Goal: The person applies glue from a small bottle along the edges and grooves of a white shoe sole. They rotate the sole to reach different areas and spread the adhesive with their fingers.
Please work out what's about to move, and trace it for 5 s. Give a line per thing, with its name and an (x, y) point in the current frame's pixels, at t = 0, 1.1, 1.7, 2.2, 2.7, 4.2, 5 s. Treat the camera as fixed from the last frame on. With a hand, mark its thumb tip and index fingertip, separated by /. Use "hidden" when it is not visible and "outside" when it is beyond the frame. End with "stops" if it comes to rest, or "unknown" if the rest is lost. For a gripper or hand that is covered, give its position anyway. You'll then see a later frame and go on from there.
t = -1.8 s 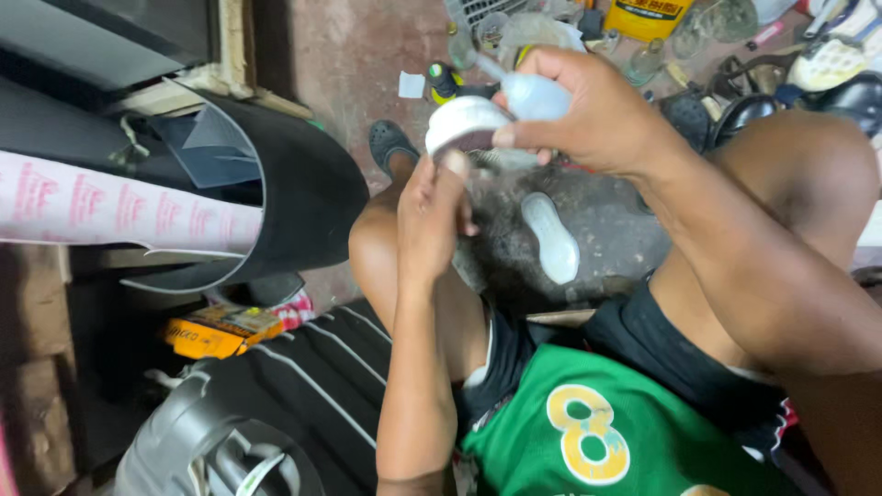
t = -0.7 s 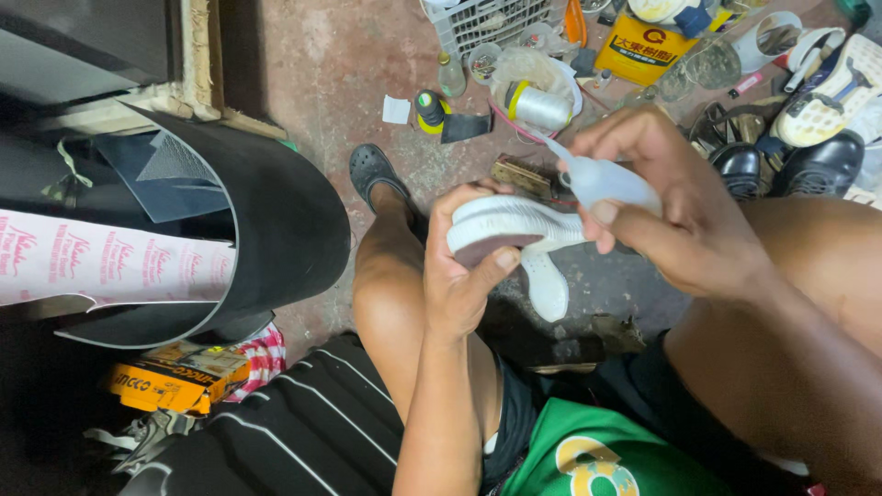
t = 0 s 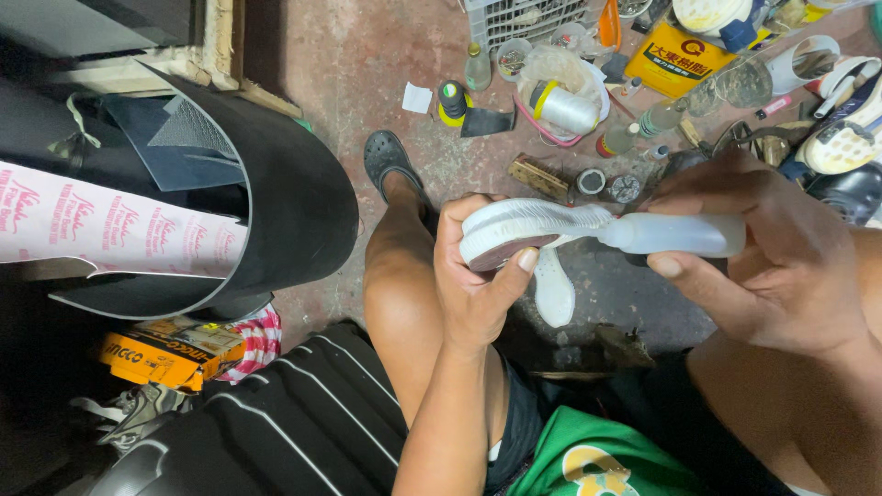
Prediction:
white shoe sole with maroon patches: (531, 226) (523, 224) (522, 225) (522, 225) (523, 226) (421, 312) (446, 328)
small translucent glue bottle: (668, 234) (646, 241) (647, 242) (652, 239) (646, 240) (477, 275) (468, 289)
left hand: (534, 255)/(498, 215) (533, 250)/(494, 211) (532, 250)/(494, 211) (530, 249)/(493, 210) (527, 252)/(492, 212) (395, 339)/(376, 314) (403, 330)/(397, 301)
right hand: (656, 259)/(676, 201) (637, 269)/(653, 214) (634, 270)/(649, 211) (641, 265)/(653, 214) (636, 265)/(649, 213) (469, 299)/(462, 254) (465, 309)/(454, 268)

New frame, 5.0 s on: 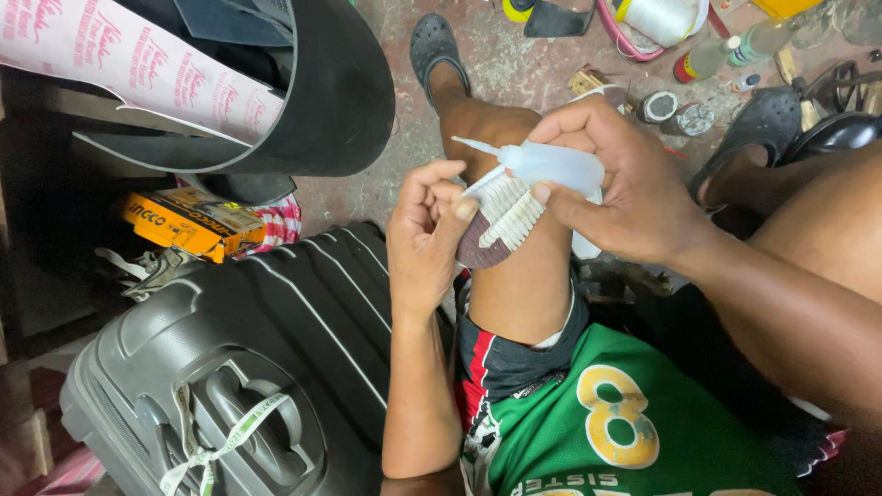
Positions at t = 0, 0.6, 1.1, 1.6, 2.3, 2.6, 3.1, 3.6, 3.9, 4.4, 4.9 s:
white shoe sole with maroon patches: (513, 209) (525, 201) (566, 90) (545, 95) (522, 76) (519, 75) (521, 77) (521, 78) (519, 79) (515, 80) (490, 77)
small translucent glue bottle: (551, 165) (541, 166) (629, 133) (579, 147) (638, 173) (633, 181) (628, 188) (625, 185) (626, 185) (641, 174) (622, 134)
left hand: (466, 205)/(460, 179) (491, 229)/(485, 192) (535, 218)/(509, 162) (463, 211)/(481, 159) (528, 229)/(493, 155) (531, 227)/(492, 156) (538, 227)/(494, 158) (538, 225)/(495, 155) (537, 225)/(494, 155) (527, 220)/(490, 153) (512, 205)/(470, 149)
right hand: (541, 188)/(542, 140) (535, 187)/(534, 140) (610, 154)/(607, 106) (571, 163)/(563, 125) (620, 201)/(618, 146) (616, 212)/(618, 156) (610, 213)/(611, 157) (605, 210)/(610, 155) (608, 210)/(608, 157) (631, 203)/(625, 149) (597, 157)/(618, 119)

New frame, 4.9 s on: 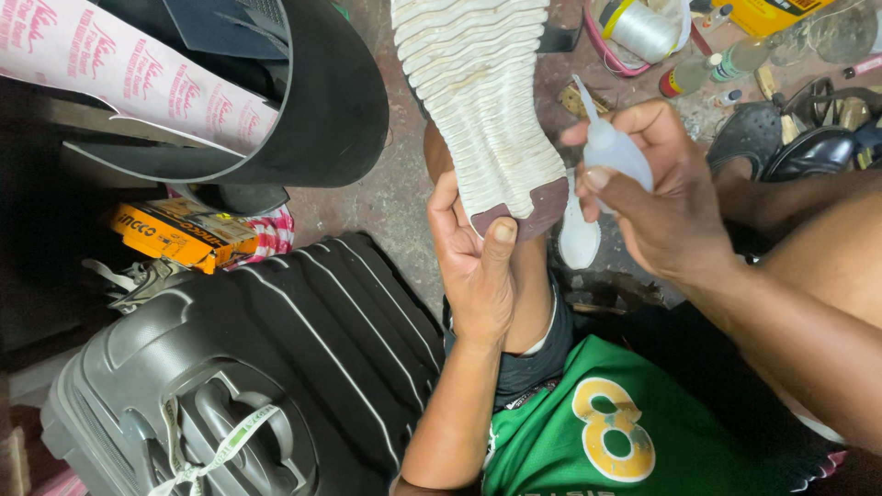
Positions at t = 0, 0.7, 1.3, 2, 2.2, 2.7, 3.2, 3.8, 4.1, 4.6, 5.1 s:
white shoe sole with maroon patches: (485, 99) (491, 99) (488, 98) (469, 104) (485, 105) (479, 139) (486, 145) (483, 94) (478, 104) (482, 102) (489, 105)
small translucent glue bottle: (615, 156) (606, 166) (607, 159) (599, 167) (608, 151) (589, 151) (613, 150) (633, 136) (606, 173) (585, 177) (586, 178)
left hand: (507, 225)/(465, 169) (499, 216)/(485, 163) (497, 214)/(484, 158) (508, 213)/(494, 168) (491, 234)/(455, 166) (517, 245)/(515, 208) (390, 200)/(402, 179) (523, 152)/(520, 128) (525, 145)/(521, 143) (494, 147)/(509, 176) (489, 156)/(511, 177)
right hand: (591, 178)/(611, 141) (566, 193)/(594, 153) (563, 191)/(593, 151) (557, 198)/(584, 157) (568, 182)/(585, 151) (562, 186)/(574, 160) (580, 188)/(591, 159) (591, 166)/(620, 134) (564, 200)/(586, 163) (557, 205)/(564, 170) (561, 211)/(556, 178)

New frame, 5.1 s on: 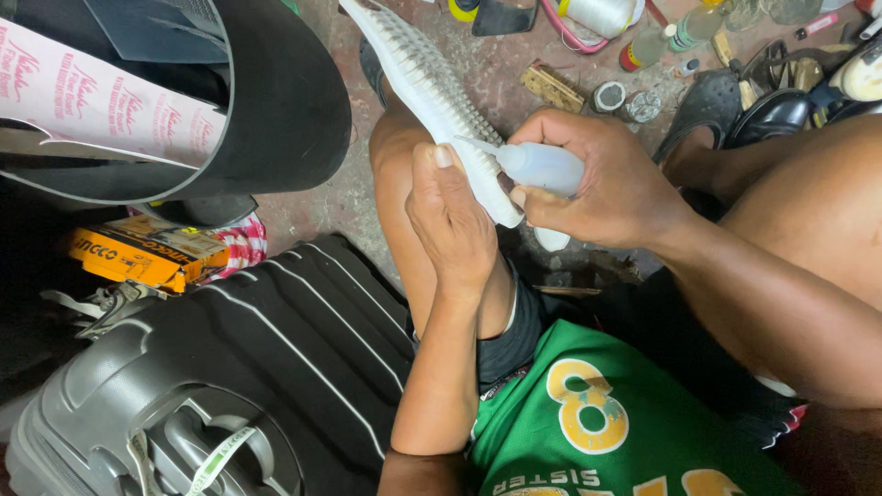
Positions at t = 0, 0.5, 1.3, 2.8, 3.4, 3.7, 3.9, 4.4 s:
small translucent glue bottle: (540, 167) (535, 181) (531, 177) (642, 150) (620, 159) stops
left hand: (438, 153)/(466, 172) (435, 156)/(452, 131) (427, 149)/(451, 126) (476, 230)/(434, 150) stops
right hand: (519, 202)/(511, 169) (528, 212)/(508, 165) (522, 208)/(508, 166) (632, 181)/(653, 123) (603, 189)/(627, 129) (602, 190)/(619, 129) stops

